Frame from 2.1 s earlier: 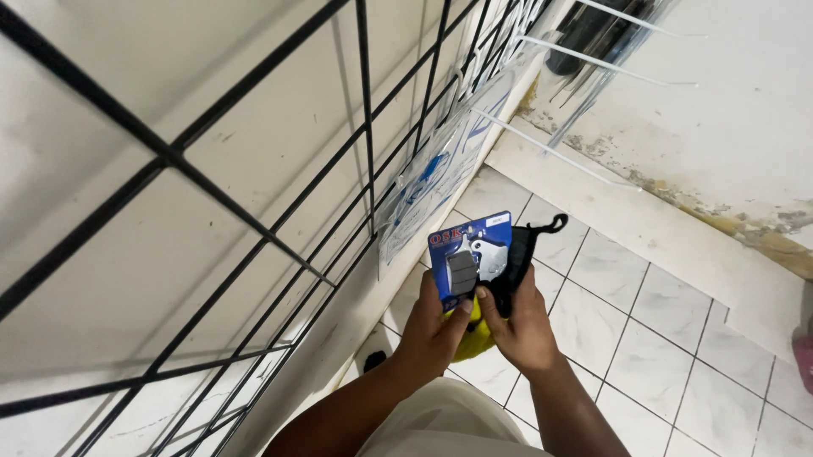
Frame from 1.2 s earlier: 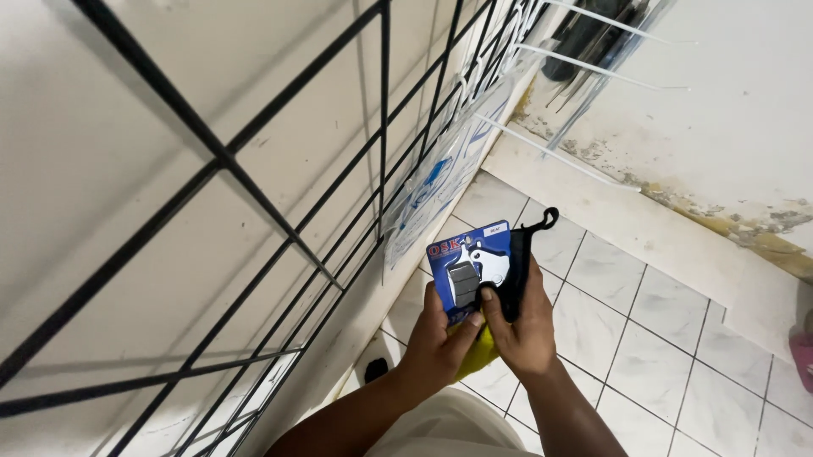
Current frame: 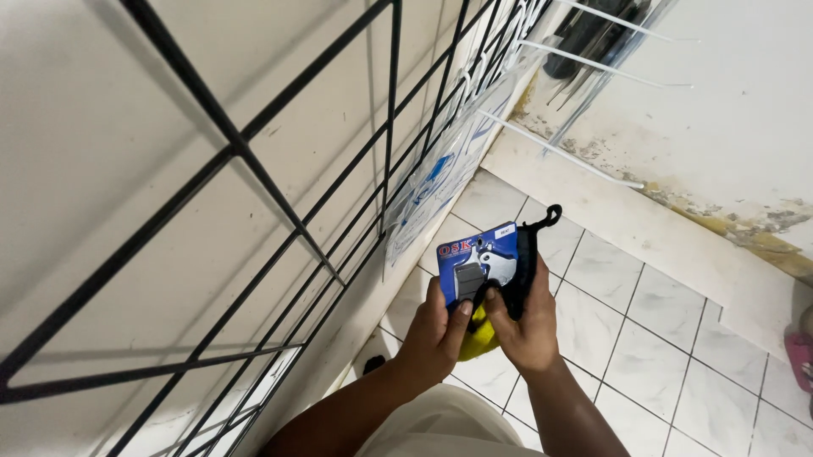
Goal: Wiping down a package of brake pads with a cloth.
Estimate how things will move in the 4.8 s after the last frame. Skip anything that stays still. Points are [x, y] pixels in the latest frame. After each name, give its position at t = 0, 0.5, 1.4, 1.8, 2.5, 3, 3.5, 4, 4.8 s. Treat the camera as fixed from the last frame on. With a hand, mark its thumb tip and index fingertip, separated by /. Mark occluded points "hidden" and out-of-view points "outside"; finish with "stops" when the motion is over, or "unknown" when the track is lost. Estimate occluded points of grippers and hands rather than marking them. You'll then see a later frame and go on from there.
right hand: [492, 294]/[516, 247] [491, 299]/[514, 248] [494, 300]/[518, 249] [490, 310]/[518, 250] [493, 304]/[518, 250] [489, 305]/[517, 248] [491, 309]/[516, 249] [486, 313]/[511, 248] [483, 305]/[504, 244]

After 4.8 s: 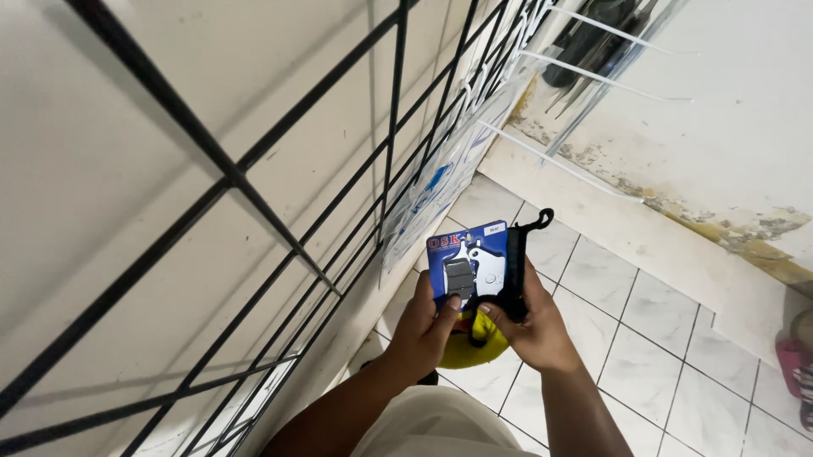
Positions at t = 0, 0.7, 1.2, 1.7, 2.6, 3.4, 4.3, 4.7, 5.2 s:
left hand: [457, 305]/[455, 281] [460, 315]/[460, 273] [462, 318]/[463, 269] [438, 310]/[474, 270] [419, 307]/[458, 258] [422, 308]/[466, 257] [422, 316]/[474, 271] stops
right hand: [483, 309]/[504, 249] [461, 315]/[504, 241] [463, 316]/[508, 238] [464, 315]/[503, 233] [463, 332]/[515, 234] [448, 338]/[515, 230] [468, 325]/[510, 240] [482, 316]/[509, 244] [482, 317]/[512, 246]

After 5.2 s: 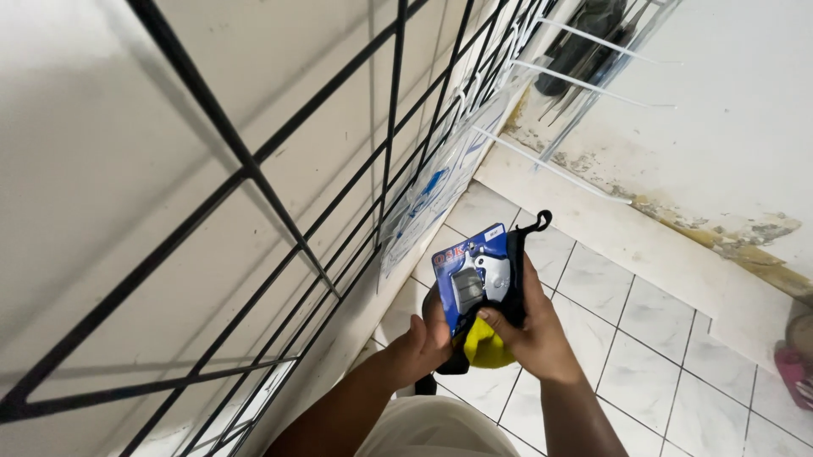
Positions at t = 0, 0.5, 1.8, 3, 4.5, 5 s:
black and yellow cloth: [498, 308] [498, 312] [490, 324] [493, 319] [505, 311] [512, 308]
left hand: [414, 315]/[468, 275] [414, 311]/[457, 284] [393, 308]/[467, 273] [406, 313]/[480, 282] [458, 315]/[449, 272] [464, 316]/[462, 285]
right hand: [479, 319]/[507, 248] [477, 321]/[511, 249] [459, 364]/[509, 247] [484, 317]/[500, 276] [480, 320]/[520, 269] [492, 309]/[537, 259]

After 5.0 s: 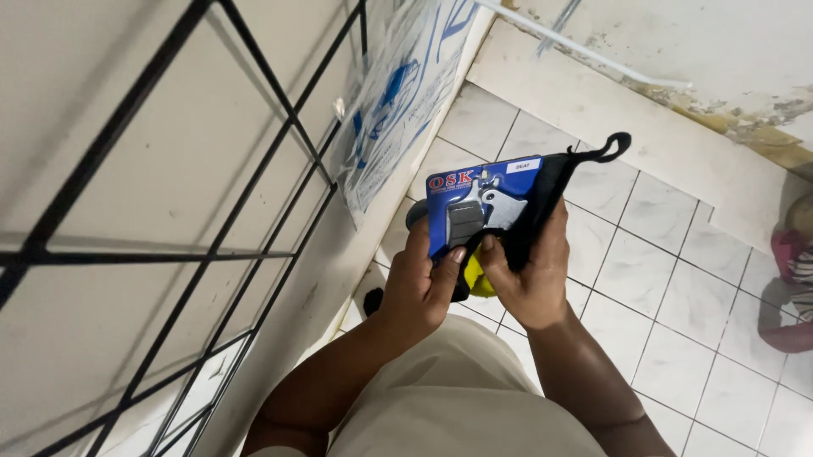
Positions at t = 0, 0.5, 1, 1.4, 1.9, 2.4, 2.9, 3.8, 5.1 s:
blue OSK brake pad package: [476, 207] [474, 199] [469, 199] [470, 199] [469, 204] [463, 200] [469, 199] [471, 201] [456, 203]
black and yellow cloth: [513, 241] [510, 234] [507, 232] [507, 233] [502, 239] [498, 236] [496, 234] [493, 243] [490, 249]
left hand: [456, 255]/[454, 218] [452, 250]/[452, 213] [449, 245]/[447, 206] [451, 242]/[451, 202] [449, 246]/[455, 211] [442, 242]/[447, 213] [444, 252]/[455, 203] [440, 254]/[430, 194] [430, 240]/[405, 180]
right hand: [491, 242]/[544, 182] [488, 235]/[531, 173] [486, 238]/[526, 171] [478, 244]/[533, 170] [471, 256]/[520, 172] [464, 251]/[502, 176] [443, 260]/[512, 167] [458, 248]/[488, 205] [476, 249]/[485, 225]

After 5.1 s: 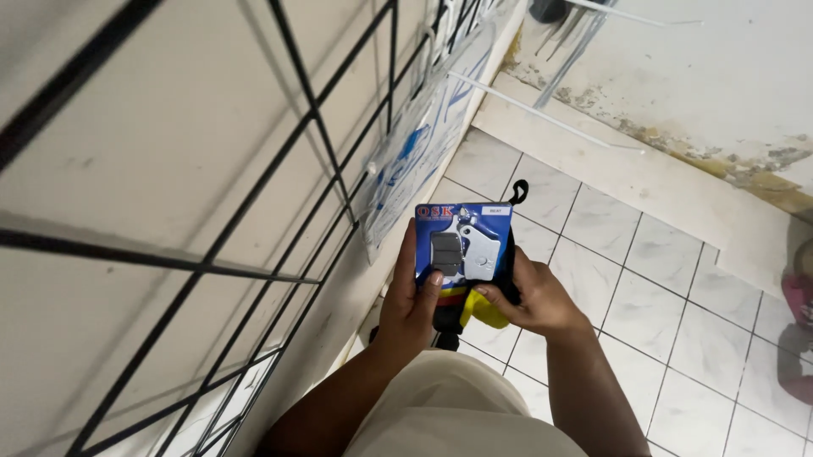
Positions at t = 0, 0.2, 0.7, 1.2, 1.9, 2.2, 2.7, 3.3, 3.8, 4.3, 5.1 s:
blue OSK brake pad package: [461, 245] [459, 244] [458, 243] [461, 246] [456, 251] [465, 255] [463, 252] [474, 248] [489, 253] stops
black and yellow cloth: [494, 287] [491, 288] [482, 287] [477, 297] [490, 299] [494, 291] [494, 275] [495, 272] [503, 269] [513, 255] [515, 251]
left hand: [437, 279]/[414, 224] [432, 280]/[410, 225] [432, 281]/[406, 223] [436, 286]/[413, 230] [431, 278]/[406, 223] [442, 285]/[419, 231] [440, 285]/[411, 231] [453, 281]/[431, 230] [462, 289]/[451, 238] [473, 294]/[463, 245] [468, 300]/[457, 252]
right hand: [480, 287]/[489, 264] [483, 287]/[484, 259] [464, 289]/[472, 249] [462, 289]/[473, 262] [484, 292]/[480, 297] [505, 259]/[492, 266] [504, 244]/[498, 252] [472, 283]/[485, 253] [483, 279]/[495, 253] [501, 265]/[515, 243] [496, 272]/[511, 248]

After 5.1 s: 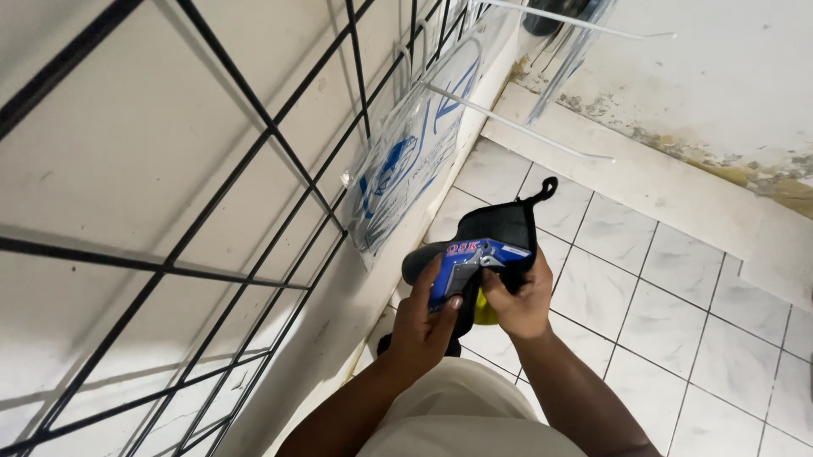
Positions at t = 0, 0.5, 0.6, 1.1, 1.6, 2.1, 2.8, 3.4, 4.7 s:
blue OSK brake pad package: [475, 264] [459, 260] [461, 261] [467, 264] [468, 268] [471, 270] [464, 253] [442, 257] [447, 262]
black and yellow cloth: [500, 256] [494, 268] [496, 269] [496, 270] [498, 271] [500, 265] [486, 272] [477, 292] [485, 290]
left hand: [454, 306]/[442, 259] [443, 291]/[428, 239] [444, 291]/[429, 240] [448, 297]/[435, 250] [449, 300]/[436, 253] [451, 308]/[441, 262] [441, 289]/[435, 261] [440, 281]/[416, 257] [437, 287]/[417, 257]
right hand: [483, 278]/[496, 254] [465, 299]/[497, 246] [465, 301]/[496, 245] [474, 291]/[496, 246] [471, 300]/[497, 256] [484, 282]/[510, 244] [497, 256]/[500, 261] [481, 266]/[482, 273] [494, 274]/[497, 276]

